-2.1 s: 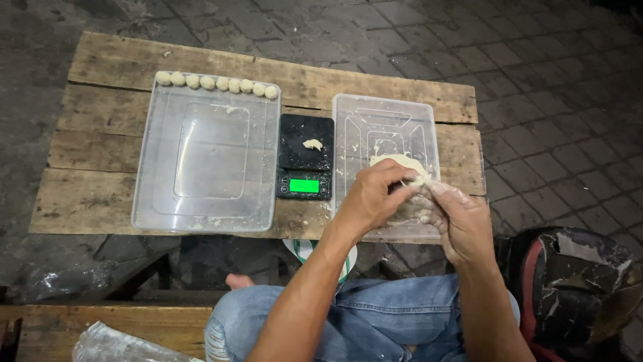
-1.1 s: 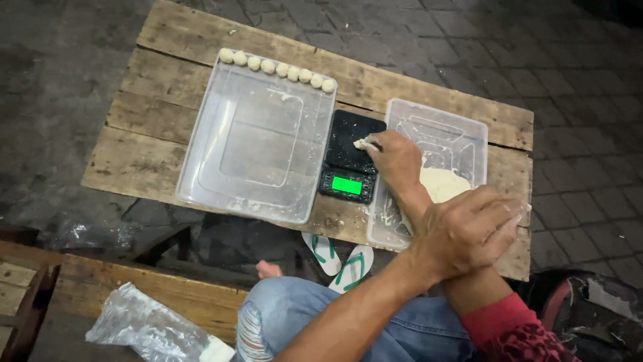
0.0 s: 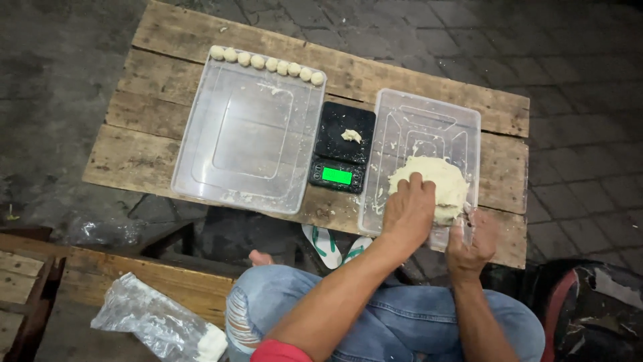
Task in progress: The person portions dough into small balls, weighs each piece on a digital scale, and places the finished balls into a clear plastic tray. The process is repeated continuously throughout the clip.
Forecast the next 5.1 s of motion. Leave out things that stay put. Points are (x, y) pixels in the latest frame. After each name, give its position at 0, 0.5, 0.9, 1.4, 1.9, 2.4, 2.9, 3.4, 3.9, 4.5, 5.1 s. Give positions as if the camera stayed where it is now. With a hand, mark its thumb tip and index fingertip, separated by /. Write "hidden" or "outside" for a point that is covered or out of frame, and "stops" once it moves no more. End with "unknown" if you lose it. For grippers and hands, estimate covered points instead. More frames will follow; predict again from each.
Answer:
small dough ball: (351, 136) (350, 134) (350, 134) (472, 247) hidden hidden hidden hidden hidden (369, 176) (269, 86)
left hand: (425, 205)/(425, 194) (373, 145)/(360, 123) (352, 133)/(350, 122) (488, 266)/(485, 242) (447, 217)/(476, 217) (414, 201)/(444, 173) (453, 220)/(481, 225) (412, 187)/(447, 190) (431, 206)/(443, 207) (381, 182)/(380, 165) (280, 93)/(270, 79)
right hand: (459, 215)/(468, 211) (473, 222)/(481, 218) (491, 237)/(494, 228) (471, 223)/(458, 214) (459, 231)/(463, 192) (422, 281)/(418, 219) (444, 232)/(460, 189) (415, 255)/(411, 207) (418, 229)/(416, 180) (534, 239)/(531, 218) (524, 221)/(518, 207)

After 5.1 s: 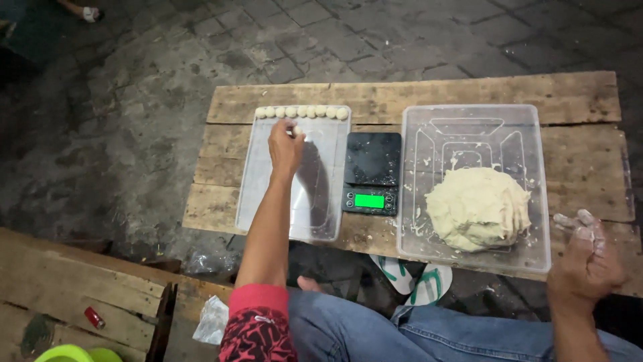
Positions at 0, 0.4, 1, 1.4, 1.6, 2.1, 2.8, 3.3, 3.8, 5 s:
small dough ball: (296, 131) (331, 122) (343, 123) stops
small dough ball: hidden hidden hidden hidden hidden hidden (549, 223) (537, 223) (534, 209) (472, 216)
left hand: (302, 135)/(294, 125) (333, 125)/(330, 114) (338, 121)/(334, 112) (436, 220)/(433, 193) (455, 255)/(455, 220) (473, 256)/(475, 221) (478, 263)/(468, 213) (471, 239)/(463, 210) (477, 237)/(473, 211) (471, 221)/(472, 206)
right hand: (587, 232)/(580, 214) (591, 229)/(585, 212) (585, 230)/(574, 214) (507, 236)/(527, 219) (499, 241)/(487, 215) (507, 213)/(524, 204) (543, 224)/(563, 213) (526, 227)/(544, 210) (513, 215)/(527, 201) (486, 260)/(539, 215)

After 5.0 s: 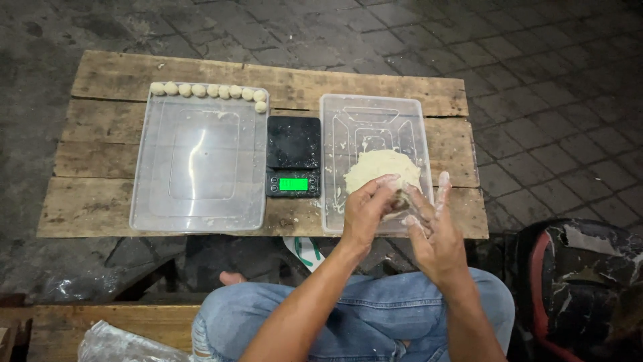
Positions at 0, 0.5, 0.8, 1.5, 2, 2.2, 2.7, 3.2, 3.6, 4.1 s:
small dough ball: (396, 185) (398, 188) (393, 186) (298, 130) (302, 143) stops
left hand: (398, 188)/(396, 176) (404, 191)/(396, 178) (396, 193)/(390, 176) (298, 136)/(298, 128) (287, 136)/(274, 124) (315, 124)/(308, 132) (399, 195)/(406, 189) (409, 197)/(412, 186) (322, 141)/(316, 127) (302, 150)/(297, 141)
right hand: (411, 219)/(448, 176) (426, 209)/(487, 174) (438, 229)/(485, 188) (451, 192)/(448, 192) (452, 191)/(452, 182) (448, 188)/(445, 186) (421, 204)/(429, 185) (409, 203)/(425, 188) (409, 203)/(424, 186) (428, 201)/(434, 189)

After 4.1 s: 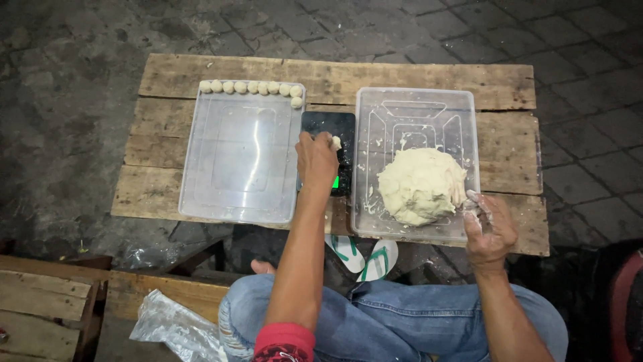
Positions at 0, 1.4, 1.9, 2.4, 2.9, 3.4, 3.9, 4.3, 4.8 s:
small dough ball: (336, 143) hidden hidden hidden hidden (321, 163) (285, 105) (286, 105) (285, 94)
left hand: (332, 149)/(328, 140) (416, 221)/(428, 217) (384, 183)/(416, 165) (397, 204)/(403, 190) (393, 178)/(413, 172) (337, 169)/(332, 155) (270, 111)/(264, 108) (291, 112)/(274, 98) (283, 105)/(277, 91)
right hand: (465, 212)/(474, 198) (386, 247)/(390, 201) (392, 235)/(385, 198) (382, 178)/(431, 179) (355, 234)/(360, 175) (488, 215)/(502, 198) (508, 214)/(509, 199) (502, 206)/(504, 192) (502, 201)/(502, 189)

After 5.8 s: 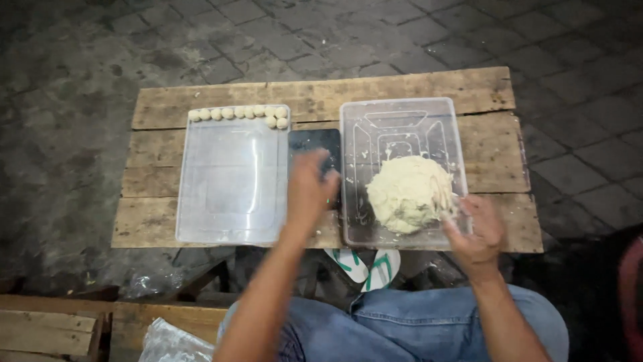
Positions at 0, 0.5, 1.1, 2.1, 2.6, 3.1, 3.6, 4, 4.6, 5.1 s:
small dough piece: hidden hidden (445, 200) (478, 206) (440, 205) (415, 188) (420, 196) (406, 194) (403, 188) (414, 196)
left hand: (331, 175)/(322, 154) (403, 219)/(408, 190) (418, 213)/(421, 192) (422, 223)/(393, 167) (429, 232)/(434, 193) (403, 192)/(402, 180) (413, 203)/(407, 187) (413, 211)/(403, 179) (395, 197)/(394, 173) (408, 213)/(405, 181)
right hand: (440, 213)/(454, 199) (433, 220)/(422, 200) (428, 206)/(441, 192) (480, 207)/(488, 195) (444, 202)/(444, 188) (412, 222)/(456, 181) (477, 235)/(507, 194) (474, 233)/(486, 191) (415, 217)/(440, 188) (422, 203)/(430, 198)

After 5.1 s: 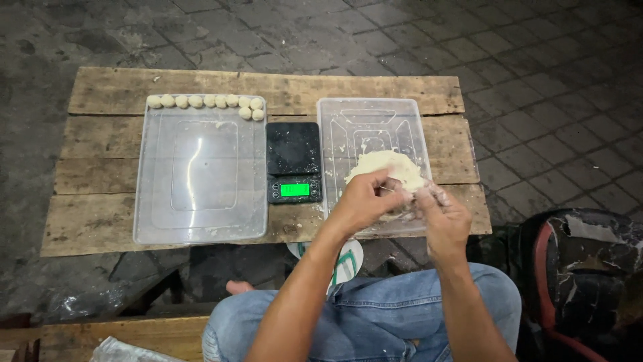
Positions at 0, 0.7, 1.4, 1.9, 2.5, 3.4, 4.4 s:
small dough piece: (404, 183) (318, 133) (296, 132) (296, 132) (296, 132) (304, 128) (357, 181)
left hand: (408, 196)/(399, 168) (312, 142)/(310, 127) (326, 176)/(319, 170) (392, 230)/(384, 226) (380, 231)/(375, 231) (348, 206)/(342, 202) (360, 192)/(354, 170)
right hand: (414, 188)/(420, 183) (447, 205)/(441, 203) (438, 208)/(442, 206) (416, 213)/(431, 203) (388, 182)/(401, 171) (306, 137)/(310, 128) (368, 179)/(372, 169)

